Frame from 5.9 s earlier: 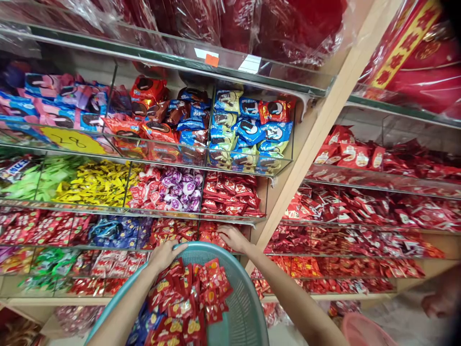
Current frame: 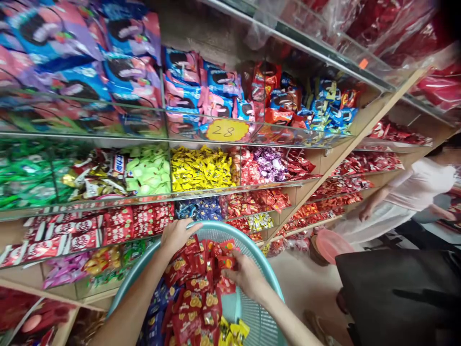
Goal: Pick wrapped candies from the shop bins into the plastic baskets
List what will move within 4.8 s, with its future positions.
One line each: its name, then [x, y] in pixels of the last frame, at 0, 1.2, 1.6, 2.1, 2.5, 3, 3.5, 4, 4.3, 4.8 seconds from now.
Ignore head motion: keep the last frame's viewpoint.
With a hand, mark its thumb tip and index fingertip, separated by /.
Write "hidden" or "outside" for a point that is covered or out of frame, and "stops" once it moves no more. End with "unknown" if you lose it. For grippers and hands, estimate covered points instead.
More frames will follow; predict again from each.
teal plastic basket: [198, 293] outside outside outside outside outside [69, 334] [59, 342] [56, 334] [39, 340]
handful of red-orange candy packets: [226, 263] [146, 336] hidden hidden hidden hidden hidden hidden hidden hidden
left hand: [202, 225]/[193, 229] [110, 285]/[104, 294] [101, 281]/[99, 286] [69, 287]/[67, 292] [58, 281]/[54, 290] [58, 275]/[55, 284] [49, 268]/[48, 278] [31, 262]/[36, 262] [25, 264]/[34, 260] [3, 271]/[18, 270]
right hand: [226, 271]/[226, 264] [146, 310]/[146, 299] [192, 309]/[200, 295] [146, 312]/[152, 311] [128, 312]/[139, 307] [150, 279]/[146, 291] [132, 244]/[140, 241] [54, 201]/[56, 201] [14, 184]/[22, 187] [26, 184]/[40, 187]

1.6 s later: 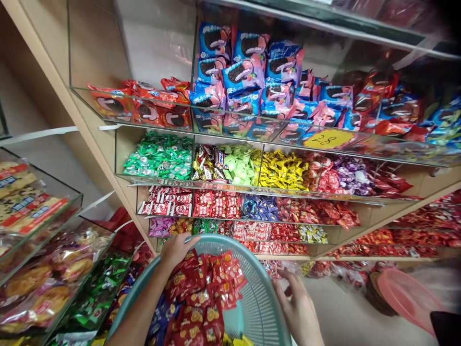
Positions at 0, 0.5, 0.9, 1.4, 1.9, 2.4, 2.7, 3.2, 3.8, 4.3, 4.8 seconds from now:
teal plastic basket: [205, 300] [175, 292] [169, 287] [174, 276] [182, 265] [179, 267] [175, 261] [169, 261] [172, 280] [169, 282] [164, 277]
green wrapped candies: hidden hidden hidden hidden hidden hidden hidden [179, 161] [191, 241] [199, 254] [199, 257]
left hand: [198, 237]/[191, 241] [177, 235]/[171, 238] [171, 228]/[165, 234] [171, 225]/[165, 230] [171, 218]/[165, 225] [166, 211]/[161, 212] [161, 211]/[159, 211] [153, 213]/[152, 215] [149, 213]/[143, 217] stops
right hand: [274, 280]/[275, 273] [236, 269]/[234, 271] [225, 264]/[225, 264] [237, 246]/[230, 255] [234, 215]/[232, 215] [202, 174]/[198, 174] [177, 159]/[176, 162] [176, 161]/[180, 163] [191, 238]/[192, 246] [203, 256]/[199, 258] [205, 243]/[195, 239]

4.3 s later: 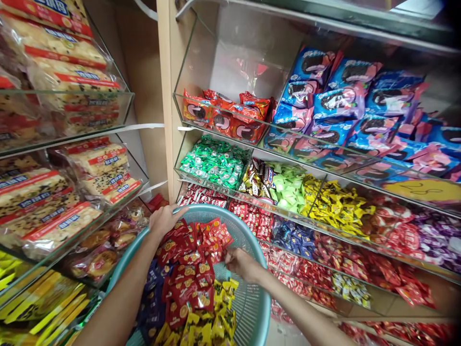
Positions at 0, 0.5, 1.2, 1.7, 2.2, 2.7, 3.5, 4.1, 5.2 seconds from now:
teal plastic basket: [194, 281] [190, 274] [192, 258] [192, 259] [187, 268] [186, 269] [188, 255] [186, 256] [182, 267]
green wrapped candies: hidden hidden [231, 175] [241, 175] [220, 232] [221, 260] hidden hidden hidden
green wrapped candies: hidden hidden hidden hidden hidden hidden hidden [231, 163] [218, 259]
left hand: [188, 208]/[179, 209] [187, 205]/[179, 206] [184, 204]/[178, 207] [184, 205]/[178, 207] [183, 206]/[175, 211] [181, 207]/[173, 211] stops
right hand: [231, 267]/[226, 267] [238, 255]/[227, 247] [229, 180]/[232, 181] [237, 171]/[235, 175] [224, 226]/[225, 231] [226, 252]/[222, 258] [234, 170]/[232, 172] [233, 166]/[232, 169] [222, 247]/[222, 251]

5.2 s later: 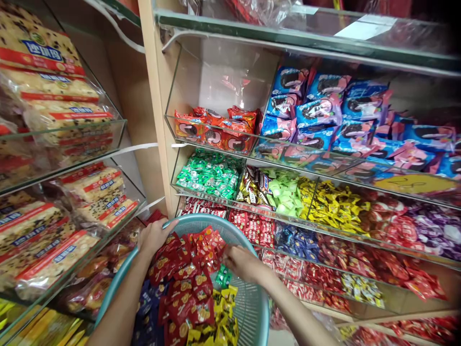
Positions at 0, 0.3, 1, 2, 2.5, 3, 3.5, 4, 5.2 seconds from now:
teal plastic basket: [187, 286] [188, 284] [188, 280] [186, 280] [186, 283] [186, 290] [186, 291] [204, 299] outside
green wrapped candies: hidden hidden hidden hidden [223, 265] [222, 274] [222, 283] [244, 303] hidden
left hand: [177, 221]/[170, 227] [176, 222]/[169, 228] [175, 222]/[169, 227] [174, 223]/[167, 228] [176, 220]/[169, 225] [181, 221]/[173, 225] [183, 222]/[175, 224] [213, 226]/[204, 224] [374, 279]/[344, 272]
right hand: [226, 260]/[226, 266] [230, 266]/[227, 267] [226, 182]/[223, 183] unknown

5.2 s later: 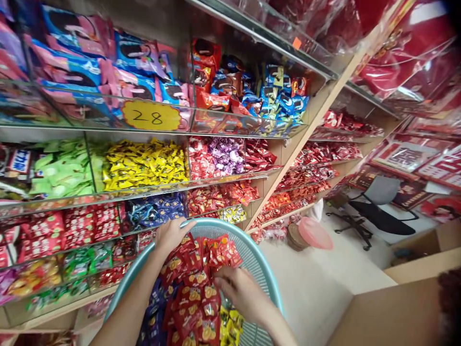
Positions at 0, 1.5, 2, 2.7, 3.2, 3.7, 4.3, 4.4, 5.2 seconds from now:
teal plastic basket: [196, 288] [240, 250] [244, 241] [248, 238] [246, 237] [247, 246] [238, 244] [238, 243] [241, 247]
red-orange candy packets: hidden hidden [268, 190] [251, 204] [251, 209] [259, 217] hidden hidden hidden
left hand: [195, 222]/[186, 226] [219, 206]/[208, 213] [228, 198]/[216, 204] [231, 195]/[221, 202] [232, 195]/[221, 202] [231, 208]/[220, 214] [227, 205]/[216, 210] stops

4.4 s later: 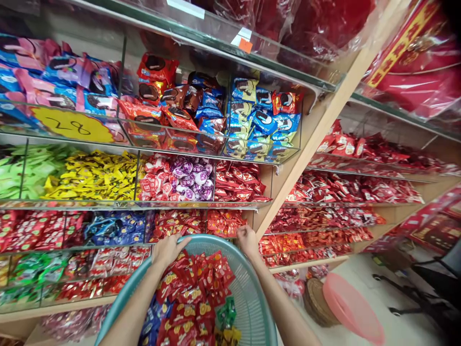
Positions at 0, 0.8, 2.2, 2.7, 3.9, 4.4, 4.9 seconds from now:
teal plastic basket: [191, 298] [193, 305] [196, 299] [195, 301] [190, 306] stops
handful of red-orange candy packets: [236, 226] [234, 221] [235, 220] [236, 220] [223, 259] [223, 260] [221, 263]
right hand: [236, 229]/[236, 232] [233, 227]/[239, 222] [236, 220]/[238, 212] [233, 222]/[236, 215] [225, 243]/[219, 251] [225, 243]/[219, 249] [221, 249]/[227, 260]

